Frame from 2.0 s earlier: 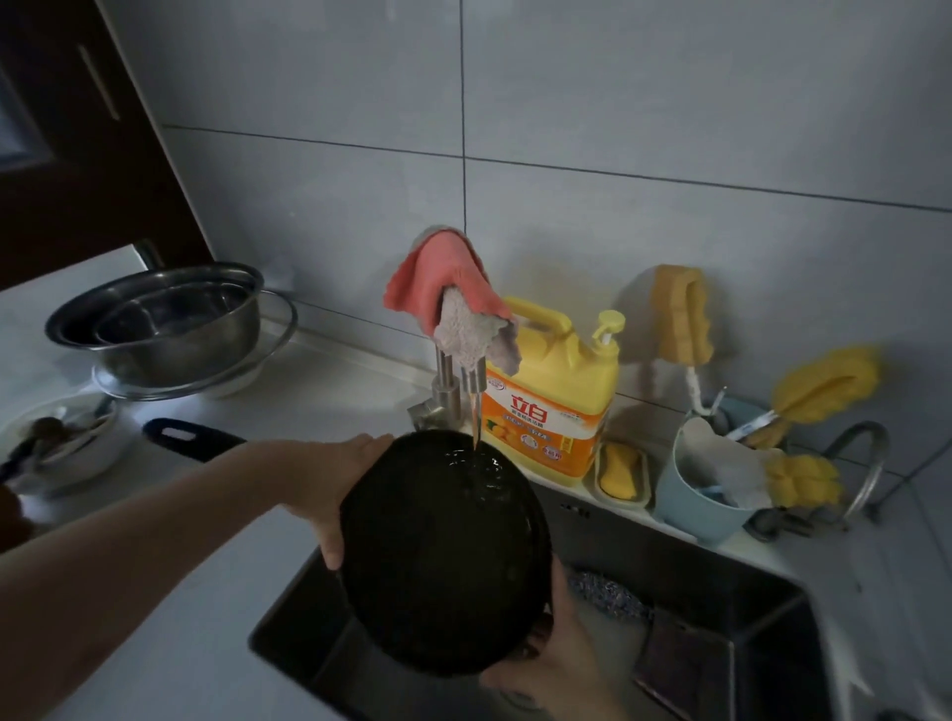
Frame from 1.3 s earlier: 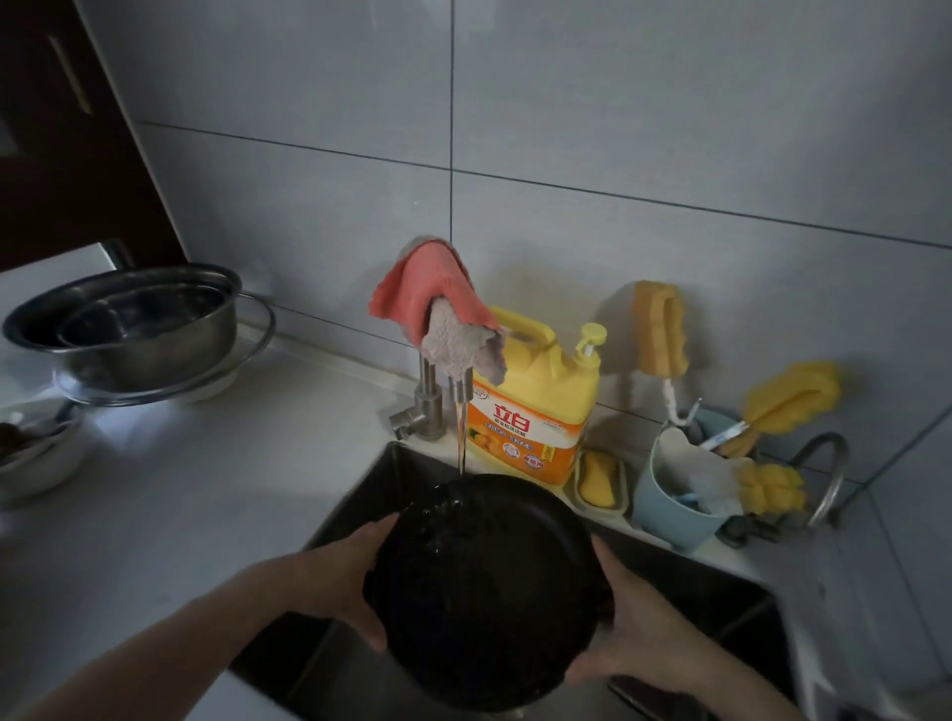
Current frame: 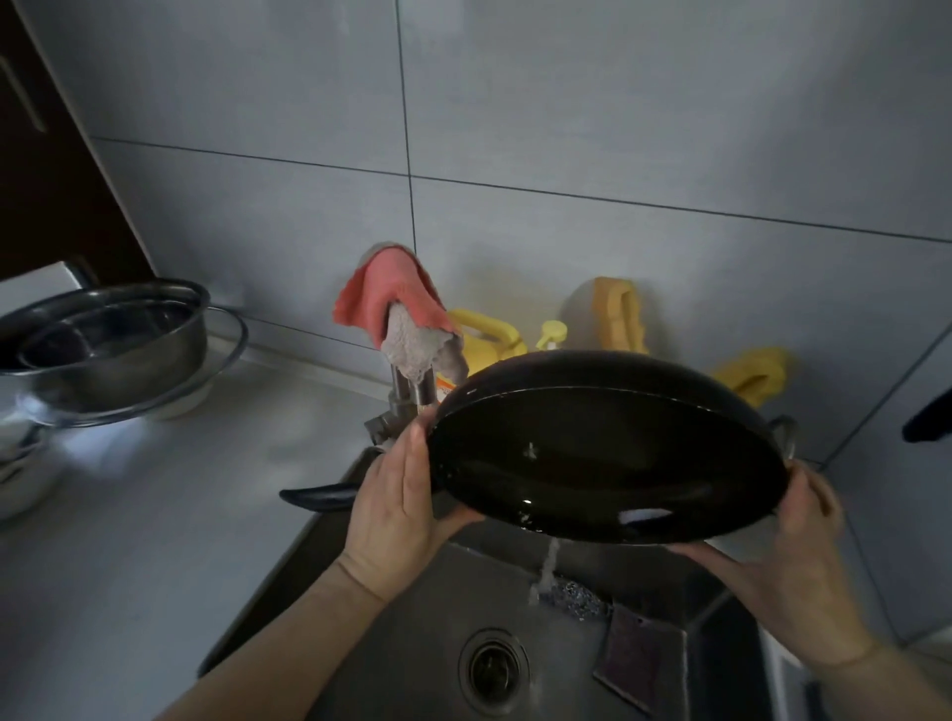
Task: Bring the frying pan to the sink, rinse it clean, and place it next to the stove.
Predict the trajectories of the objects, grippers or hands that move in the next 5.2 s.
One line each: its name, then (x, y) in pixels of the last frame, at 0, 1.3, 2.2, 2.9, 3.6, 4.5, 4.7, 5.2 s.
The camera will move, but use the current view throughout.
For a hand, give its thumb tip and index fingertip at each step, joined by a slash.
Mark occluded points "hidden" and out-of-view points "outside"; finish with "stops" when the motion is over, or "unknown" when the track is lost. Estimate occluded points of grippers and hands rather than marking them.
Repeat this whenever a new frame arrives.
black frying pan: (607, 449) (435, 550) (440, 565) (562, 505) (465, 540) (462, 505) (487, 503) (439, 509)
left hand: (490, 505)/(420, 409) (327, 599)/(383, 467) (342, 618)/(384, 477) (462, 569)/(410, 457) (381, 613)/(328, 519) (391, 589)/(339, 487) (412, 561)/(363, 478) (370, 584)/(310, 505)
right hand: (667, 554)/(737, 444) (459, 694)/(522, 546) (480, 702)/(517, 539) (614, 613)/(668, 497) (542, 627)/(580, 498) (528, 583)/(554, 468) (549, 587)/(581, 465) (507, 575)/(537, 458)

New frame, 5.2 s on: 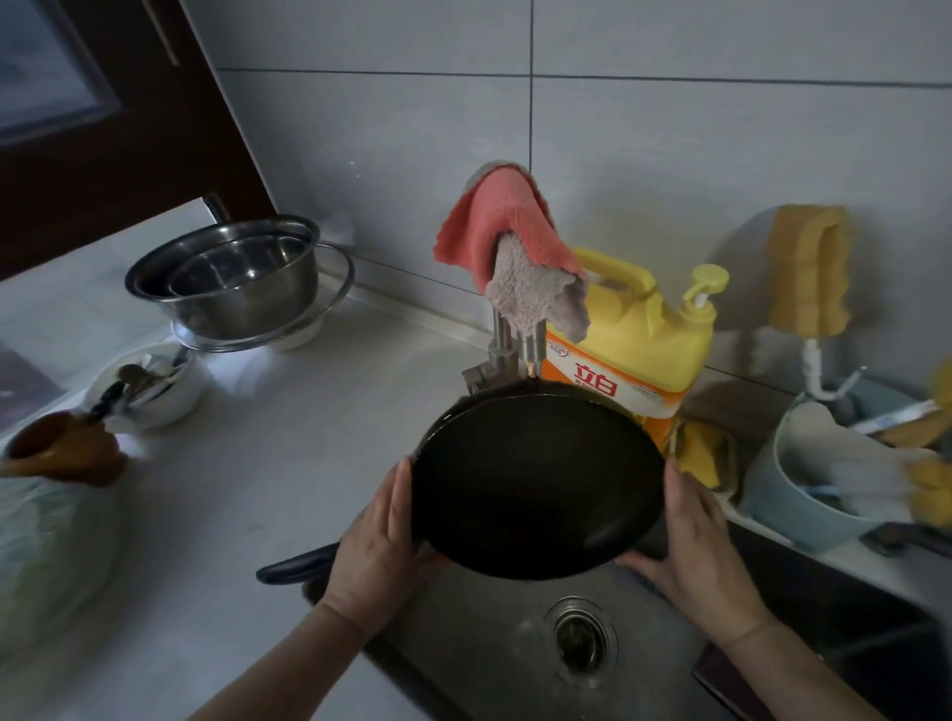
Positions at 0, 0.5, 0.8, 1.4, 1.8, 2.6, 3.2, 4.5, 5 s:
black frying pan: (537, 480) (511, 475) (576, 483) (519, 479) (534, 476) (584, 525) (564, 612) (539, 581) (593, 528)
left hand: (458, 546)/(402, 456) (438, 550)/(379, 460) (493, 543)/(441, 443) (445, 548)/(389, 455) (458, 545)/(403, 451) (500, 590)/(471, 446) (447, 620)/(495, 534) (428, 602)/(481, 492) (510, 599)/(475, 439)
right hand: (611, 565)/(664, 439) (586, 552)/(630, 439) (647, 584)/(703, 452) (598, 567)/(641, 437) (611, 565)/(661, 444) (649, 641)/(725, 481) outside/(632, 591) (614, 712)/(629, 552) (662, 647)/(740, 485)

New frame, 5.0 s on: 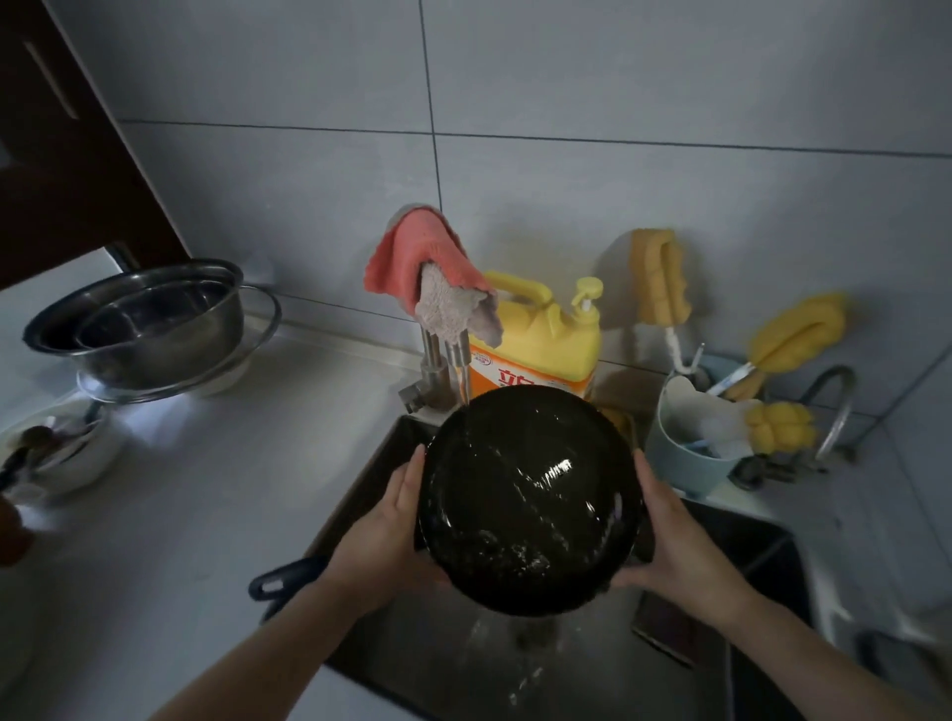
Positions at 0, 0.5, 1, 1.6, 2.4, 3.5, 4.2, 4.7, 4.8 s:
black frying pan: (530, 500) (604, 470) (724, 294) (814, 235) outside (632, 611) (607, 668) stops
left hand: (468, 575)/(422, 440) (508, 535)/(445, 429) (534, 408)/(429, 238) (553, 392)/(431, 203) (568, 304)/(422, 47) (564, 663)/(555, 511) (538, 700)/(541, 573) (512, 629)/(500, 592) (472, 551)/(469, 556)
right hand: (596, 588)/(635, 443) (675, 552)/(775, 441) (824, 431)/outside (877, 432)/outside outside (689, 714)/(770, 598) outside/(702, 646) unknown

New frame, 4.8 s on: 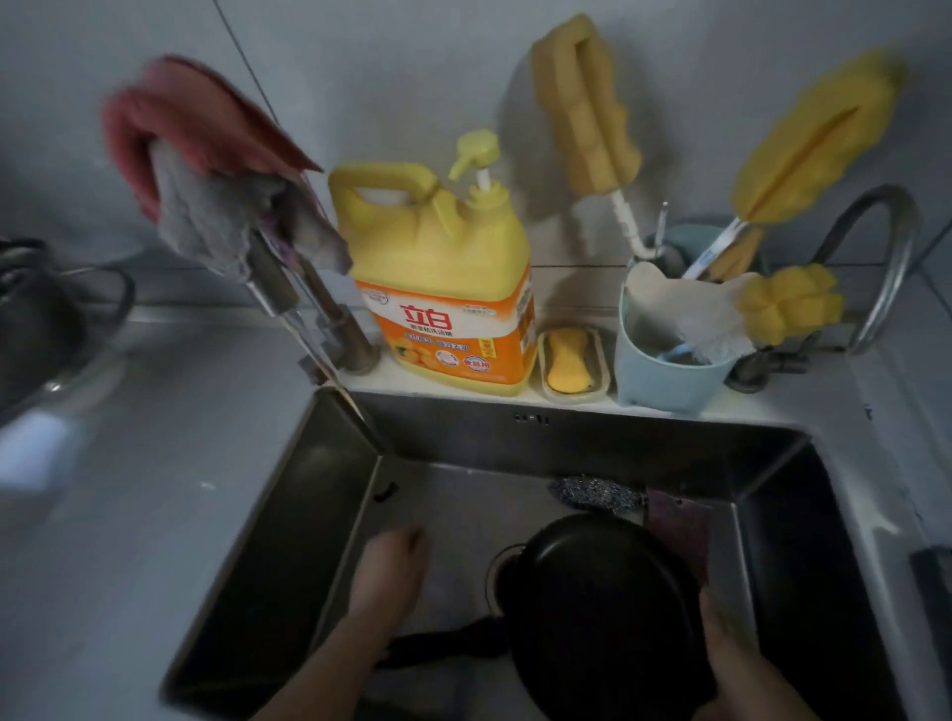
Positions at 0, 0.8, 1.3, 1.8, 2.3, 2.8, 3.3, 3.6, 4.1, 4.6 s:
black frying pan: (601, 629) (595, 632) (596, 627) (590, 630) (586, 565) (644, 545) hidden hidden hidden hidden
left hand: (425, 534)/(425, 537) (418, 446)/(364, 391) (515, 688)/(499, 555) (517, 697)/(499, 551) (497, 642)/(472, 480) (490, 662)/(374, 420) unknown

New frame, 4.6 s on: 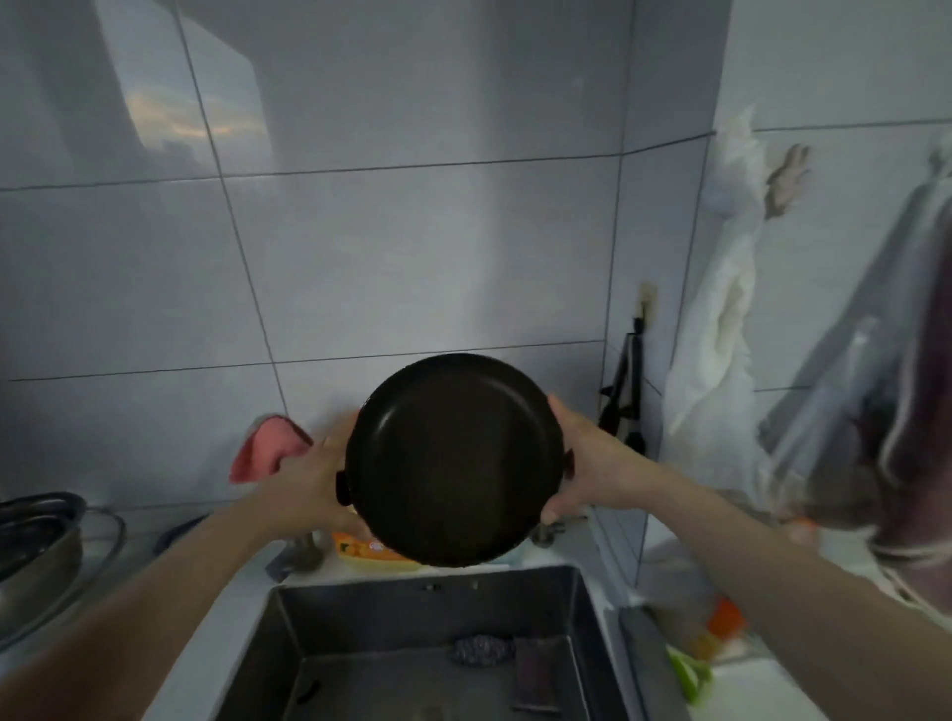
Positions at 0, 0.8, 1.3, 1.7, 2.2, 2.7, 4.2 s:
black frying pan: (455, 459) outside hidden hidden hidden hidden hidden
left hand: (383, 543)/(381, 409) outside unknown
right hand: (536, 518)/(520, 401) outside unknown

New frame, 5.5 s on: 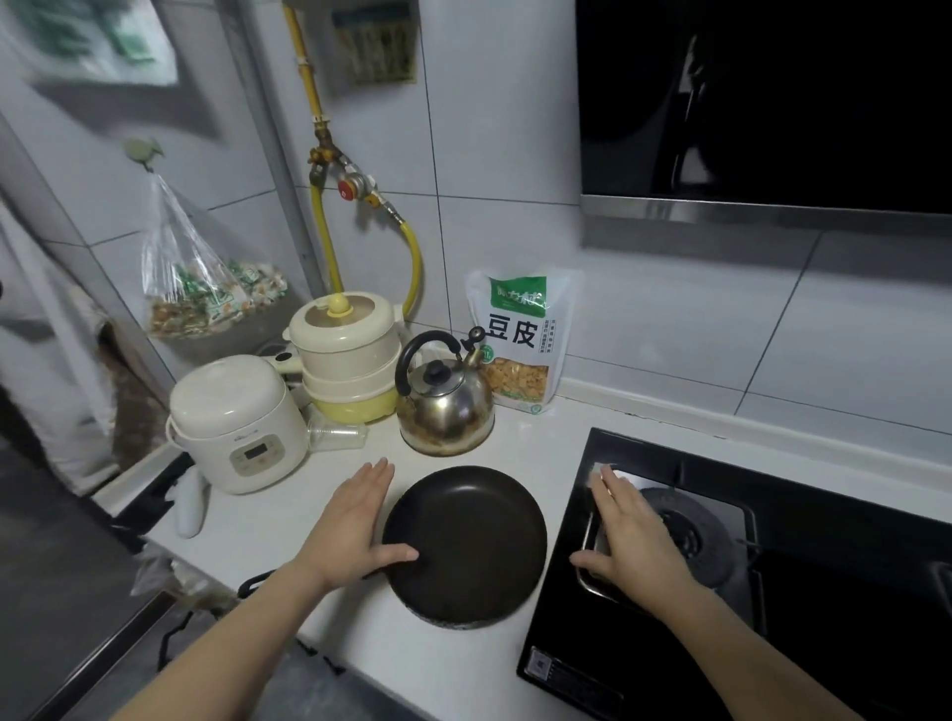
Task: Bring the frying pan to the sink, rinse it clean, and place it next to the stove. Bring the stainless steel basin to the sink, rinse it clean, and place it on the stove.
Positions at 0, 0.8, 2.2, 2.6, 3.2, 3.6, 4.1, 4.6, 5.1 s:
left hand: (423, 547)/(390, 458) outside unknown

